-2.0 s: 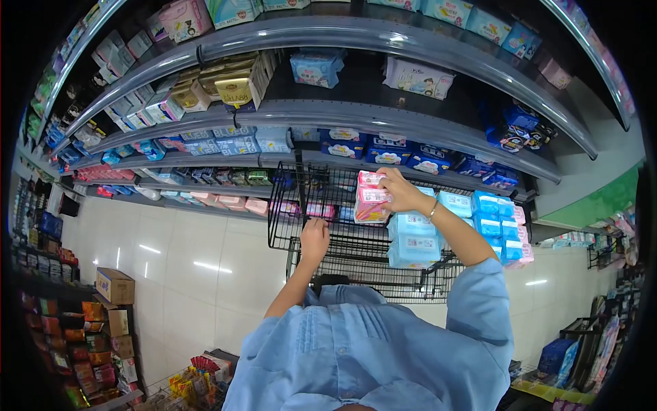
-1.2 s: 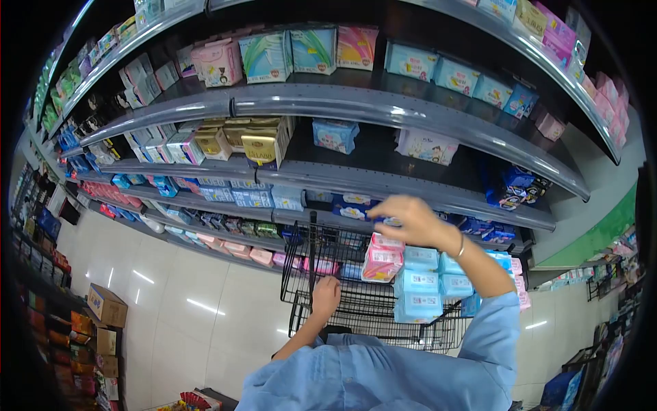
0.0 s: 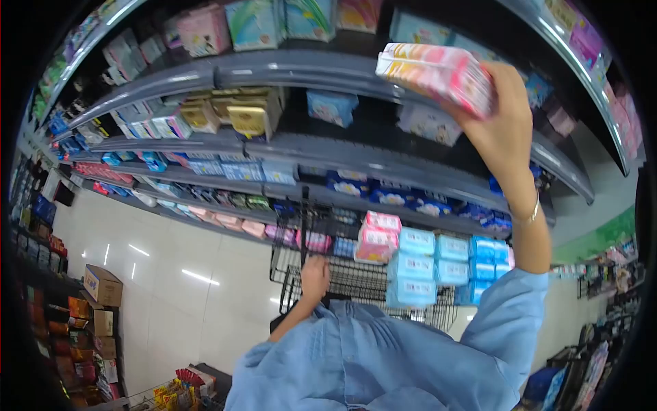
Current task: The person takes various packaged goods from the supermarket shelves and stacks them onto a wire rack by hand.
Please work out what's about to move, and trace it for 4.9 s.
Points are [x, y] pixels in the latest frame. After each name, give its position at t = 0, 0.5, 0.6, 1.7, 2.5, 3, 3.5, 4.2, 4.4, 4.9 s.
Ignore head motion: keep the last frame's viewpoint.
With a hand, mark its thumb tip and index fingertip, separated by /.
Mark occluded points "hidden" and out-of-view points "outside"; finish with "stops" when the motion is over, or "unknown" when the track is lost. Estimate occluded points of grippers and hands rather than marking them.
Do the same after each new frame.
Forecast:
pink and orange pad pack: [436, 77] [372, 258] [372, 258] [379, 257] [372, 255] stops
pink and orange pad pack: [358, 13] [358, 13] [358, 13] [358, 13] [358, 13] [358, 13] [358, 13] [361, 3] [393, 12] [370, 265]
left hand: [325, 264]/[325, 263] [327, 265]/[328, 264] [327, 265]/[329, 264] [382, 279]/[369, 227] [377, 277]/[361, 226] [330, 274]/[321, 257] stops
right hand: [454, 102]/[475, 69] [379, 273]/[383, 246] [378, 273]/[383, 248] [378, 273]/[399, 222] [371, 271]/[392, 221] [421, 240]/[413, 208] [389, 26]/[381, 3] [363, 12]/outside [407, 24]/outside [381, 283]/[386, 252]

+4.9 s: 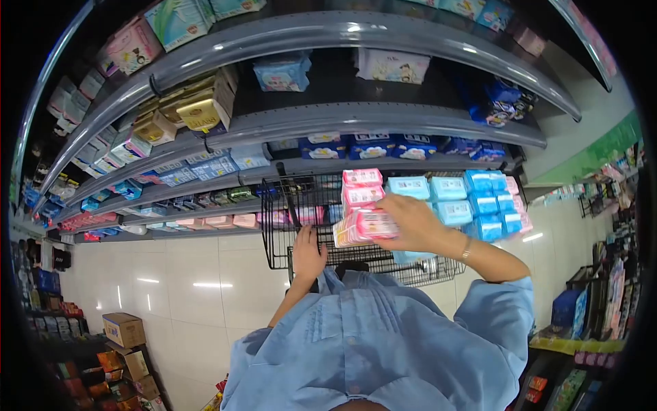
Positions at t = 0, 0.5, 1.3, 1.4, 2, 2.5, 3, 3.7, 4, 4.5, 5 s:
pink and orange pad pack: [365, 226] [366, 240] stops
blue and green pad pack: [236, 6] [236, 6] [236, 6] [236, 6] outside [299, 203] [313, 196] stops
blue and green pad pack: hidden hidden hidden hidden hidden hidden outside outside outside outside [306, 213]
left hand: [323, 246]/[314, 230] [321, 245]/[314, 231] [322, 246]/[313, 231] [322, 246]/[312, 231] [320, 247]/[312, 233] [319, 246]/[311, 234] [318, 246]/[311, 234] [320, 246]/[311, 234] [319, 246]/[311, 235] [319, 248]/[309, 233] [315, 245]/[286, 232]
right hand: [381, 243]/[378, 208] [375, 253]/[374, 227] [279, 10]/outside outside outside [328, 216]/[311, 182] [328, 204]/[314, 179] outside outside [264, 8]/outside [320, 226]/[319, 192]

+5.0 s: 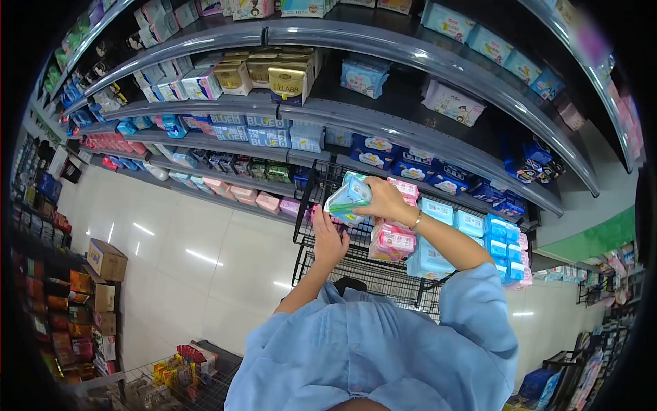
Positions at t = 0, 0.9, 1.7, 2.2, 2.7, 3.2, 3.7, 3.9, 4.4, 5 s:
blue and green pad pack: [306, 7] [306, 7] [325, 35] [349, 226] stops
blue and green pad pack: hidden hidden hidden hidden hidden outside outside outside [343, 96] [337, 258]
left hand: [343, 232]/[324, 210] [343, 234]/[336, 222] [342, 234]/[338, 223] [329, 245]/[318, 231] [335, 250]/[327, 233] [312, 234]/[292, 222] [311, 238]/[291, 224] [311, 237]/[291, 224] [309, 237]/[291, 223] [306, 235]/[293, 221]
right hand: [358, 213]/[366, 185] [307, 4]/outside [341, 59]/[342, 3] [354, 244]/[352, 214] [354, 241]/[356, 209] [358, 27]/[356, 10] outside outside [398, 106]/[383, 61] [347, 274]/[346, 239]

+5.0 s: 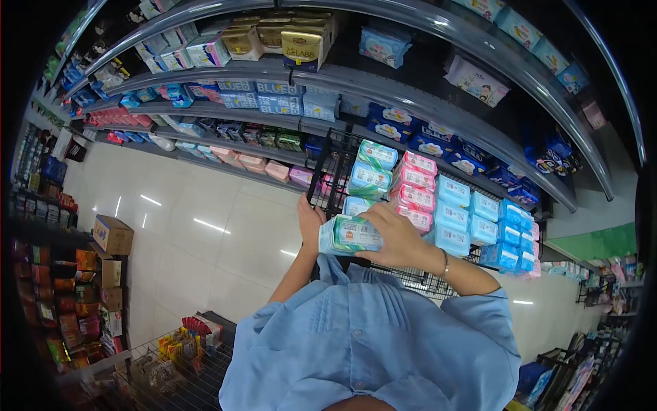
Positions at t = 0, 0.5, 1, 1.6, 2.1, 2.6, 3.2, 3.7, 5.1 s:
blue and green pad pack: [351, 235] [353, 218] [352, 224] [335, 221] [339, 218] [343, 157] [341, 160] [344, 153] [344, 153]
pale pink cartoon pad pack: outside outside outside outside outside outside outside outside [438, 336]
left hand: [317, 207]/[304, 192] [317, 211]/[307, 193] [316, 210]/[306, 193] [332, 215]/[309, 196] [327, 212]/[310, 196] [317, 210]/[304, 195] [316, 212]/[300, 197] [266, 264]/[254, 259] [436, 351]/[430, 323]
right hand: [362, 253]/[363, 216] [361, 235]/[362, 207] [357, 242]/[360, 209] [339, 240]/[350, 203] [346, 236]/[354, 197] [362, 145]/[339, 143] [339, 143]/[325, 135] outside [449, 357]/[462, 333]

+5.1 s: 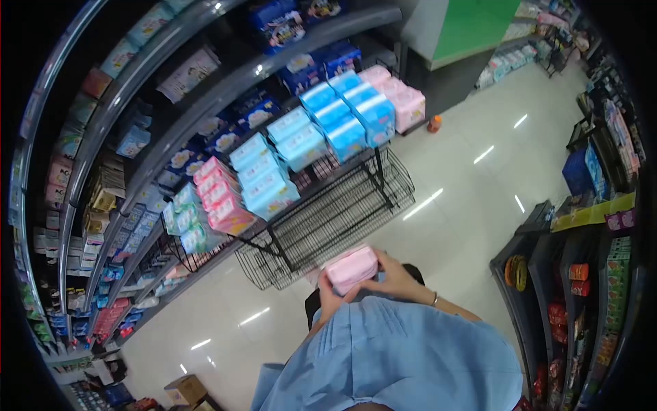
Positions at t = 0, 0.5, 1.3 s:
pale pink cartoon pad pack: [351, 268] [356, 253] [389, 210]
left hand: [359, 285]/[330, 265] [367, 268]/[344, 254] [396, 224]/[377, 206]
right hand: [362, 286]/[364, 248] [364, 267]/[363, 225] [400, 218]/[383, 200]

